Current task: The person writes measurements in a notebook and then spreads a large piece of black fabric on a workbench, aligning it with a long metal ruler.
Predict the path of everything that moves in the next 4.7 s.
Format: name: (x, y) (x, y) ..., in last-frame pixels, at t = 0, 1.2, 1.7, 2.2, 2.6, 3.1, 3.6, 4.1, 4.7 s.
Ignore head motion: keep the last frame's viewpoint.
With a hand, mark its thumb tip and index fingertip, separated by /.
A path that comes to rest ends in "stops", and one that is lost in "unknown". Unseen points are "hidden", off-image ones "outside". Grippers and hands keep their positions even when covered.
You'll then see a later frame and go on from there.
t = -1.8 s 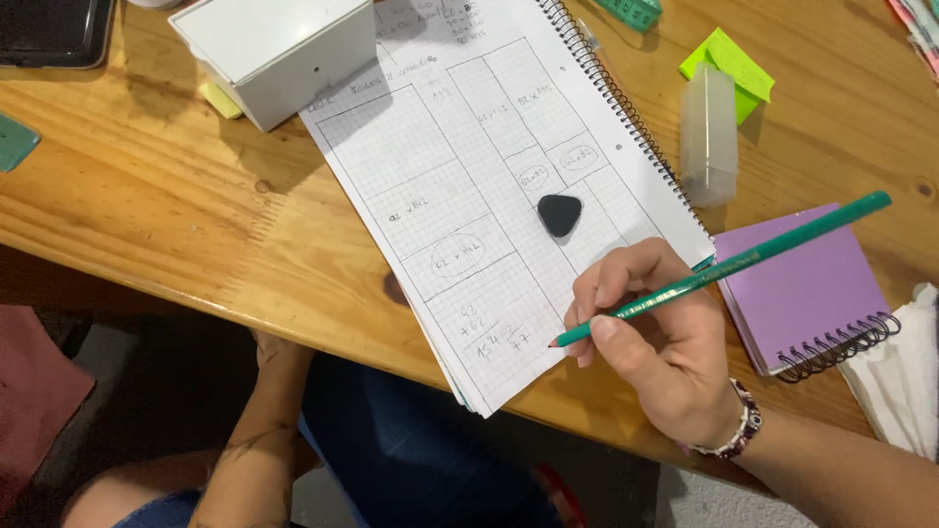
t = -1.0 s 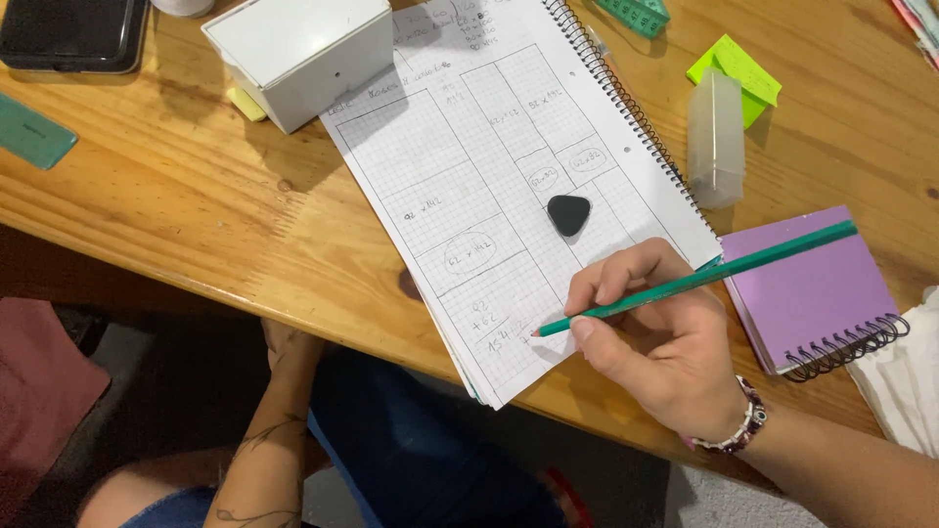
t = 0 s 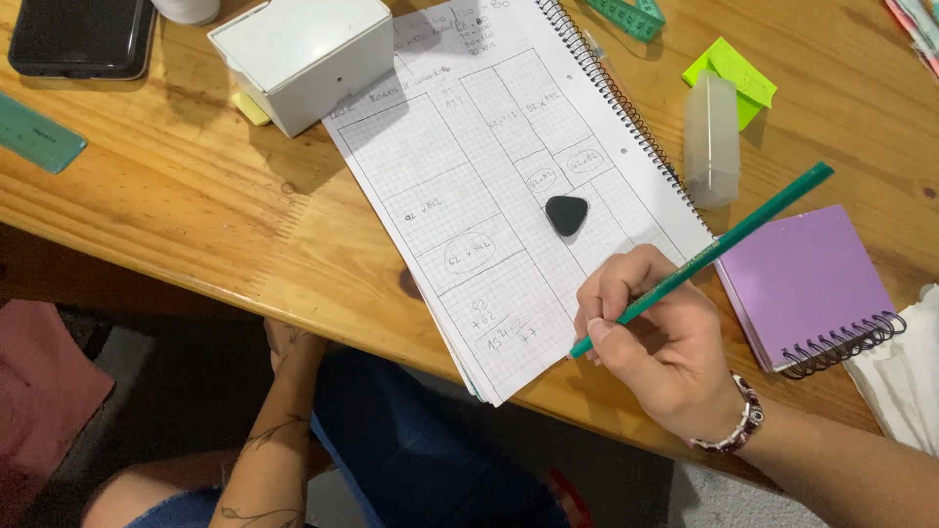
green pencil: (701, 261) (686, 278) (668, 297) (669, 292) (675, 287) (672, 287) (669, 286) (668, 287) (666, 295)
left hand: (346, 340)/(333, 343) (479, 513)/(457, 422) (474, 409)/(478, 374) stops
right hand: (593, 321)/(609, 323) (570, 326)/(591, 319) (556, 337)/(573, 333) (566, 337)/(581, 335) (564, 326)/(582, 323) (570, 338)/(589, 337) (569, 338)/(589, 336) (568, 339)/(587, 337) (558, 344)/(579, 341)

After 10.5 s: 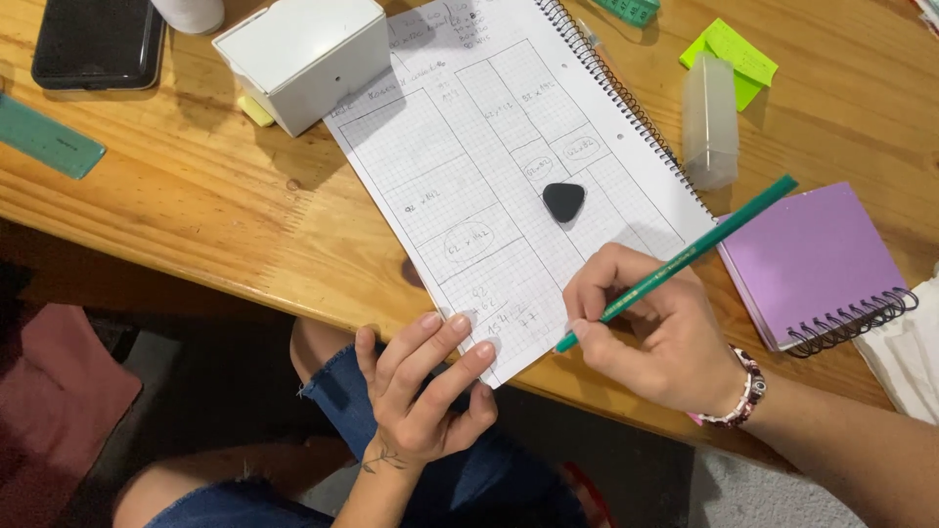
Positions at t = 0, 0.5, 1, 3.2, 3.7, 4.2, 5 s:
green pencil: (675, 264) (663, 274) (679, 260) hidden outside hidden hidden
right hand: (572, 322)/(592, 323) (559, 315)/(578, 310) (571, 312)/(592, 310) unknown

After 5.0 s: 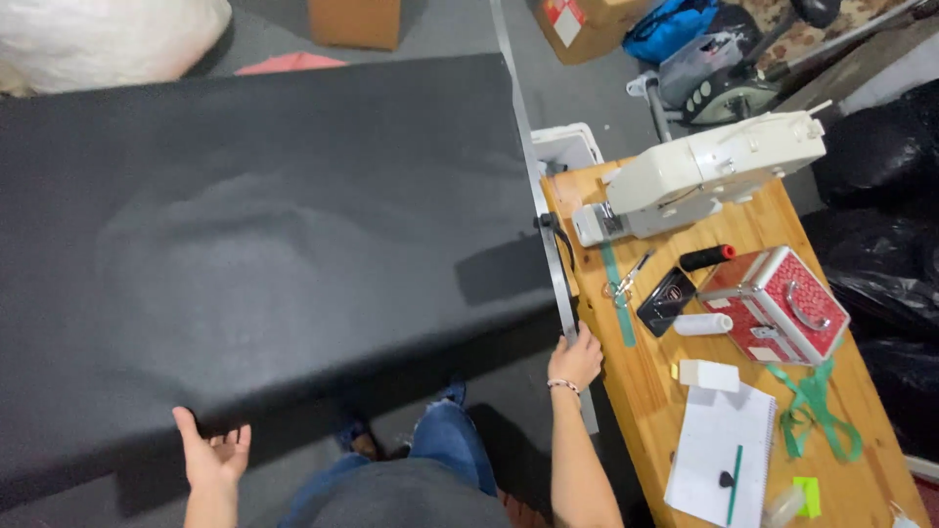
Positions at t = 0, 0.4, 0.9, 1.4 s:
long metal ruler: (540, 205) (538, 227) stops
large black fabric: (264, 249) (234, 279) (251, 274) (220, 279)
left hand: (178, 413)/(207, 414) (166, 442)/(169, 457) (135, 445)/(143, 434) (159, 449)/(130, 434)
right hand: (565, 340)/(577, 327) (487, 323)/(487, 344) (520, 316)/(529, 347) (384, 342)/(392, 327)

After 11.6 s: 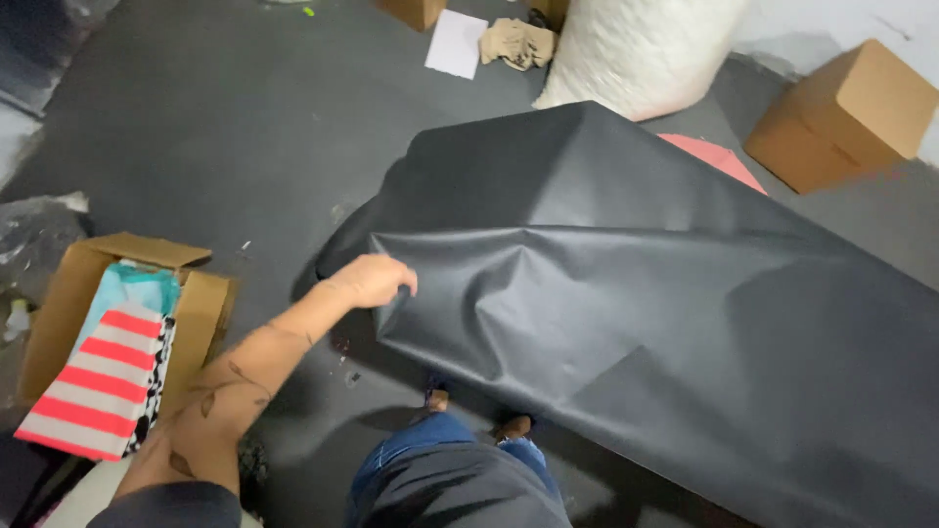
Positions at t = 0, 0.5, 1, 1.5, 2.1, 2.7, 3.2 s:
large black fabric: (646, 301) (660, 313) (682, 324) (634, 302) (597, 300) (624, 305) (701, 320)
left hand: (394, 276)/(414, 287) (391, 173)/(369, 155) (427, 343)/(417, 365) (433, 325)/(417, 338) (360, 318)/(358, 335) (285, 306)/(263, 302) (509, 217)/(466, 177)

